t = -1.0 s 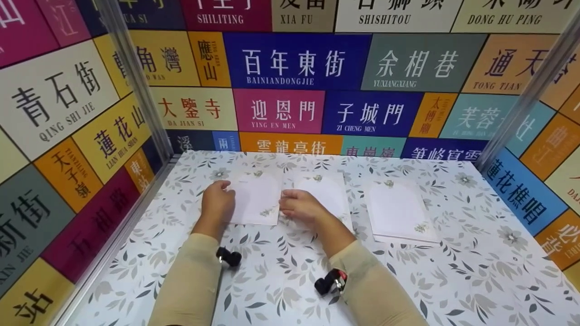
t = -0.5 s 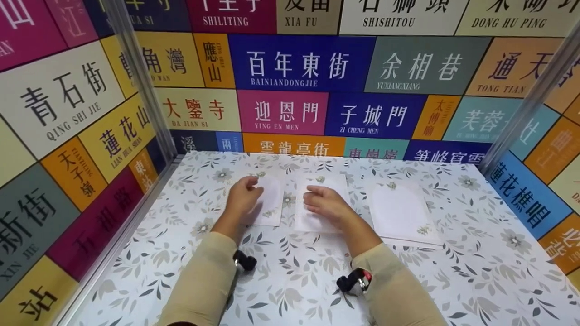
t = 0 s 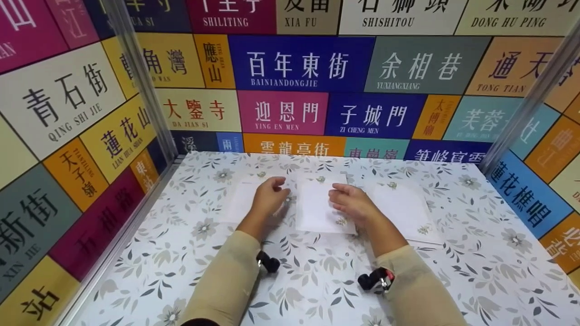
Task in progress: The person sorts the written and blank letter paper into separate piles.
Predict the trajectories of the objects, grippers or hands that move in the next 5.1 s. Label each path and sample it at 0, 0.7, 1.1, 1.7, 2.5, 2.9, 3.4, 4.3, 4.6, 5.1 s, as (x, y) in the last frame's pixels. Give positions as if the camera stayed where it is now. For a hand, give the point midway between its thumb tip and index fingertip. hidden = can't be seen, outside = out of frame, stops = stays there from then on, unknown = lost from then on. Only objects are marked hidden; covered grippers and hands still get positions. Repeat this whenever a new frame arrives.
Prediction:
blank floral letter paper: (324, 201) (324, 201) (324, 201) (324, 201) (325, 201) (325, 201) (326, 199) (328, 195) (334, 190) (360, 192)
left hand: (293, 180) (318, 185) (324, 207) (323, 212) (320, 209) (320, 206) (319, 199) (309, 192) (312, 188) (335, 190)
right hand: (338, 186) (353, 188) (344, 208) (346, 213) (347, 211) (348, 208) (351, 198) (358, 196) (365, 192) (392, 194)

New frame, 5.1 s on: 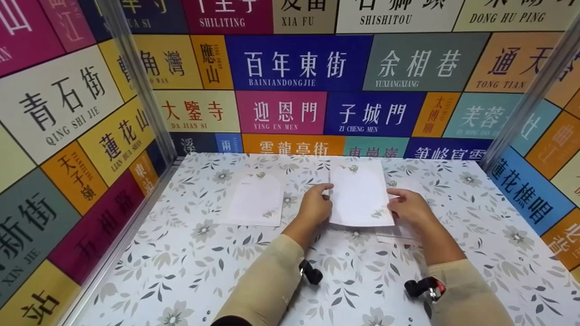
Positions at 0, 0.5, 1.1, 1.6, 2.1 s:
blank floral letter paper: (360, 191) (384, 192) (404, 200) (405, 206) hidden
left hand: (335, 189) (358, 192) (380, 205) (383, 209) unknown
right hand: (392, 193) (419, 198) (442, 201) (438, 212) unknown

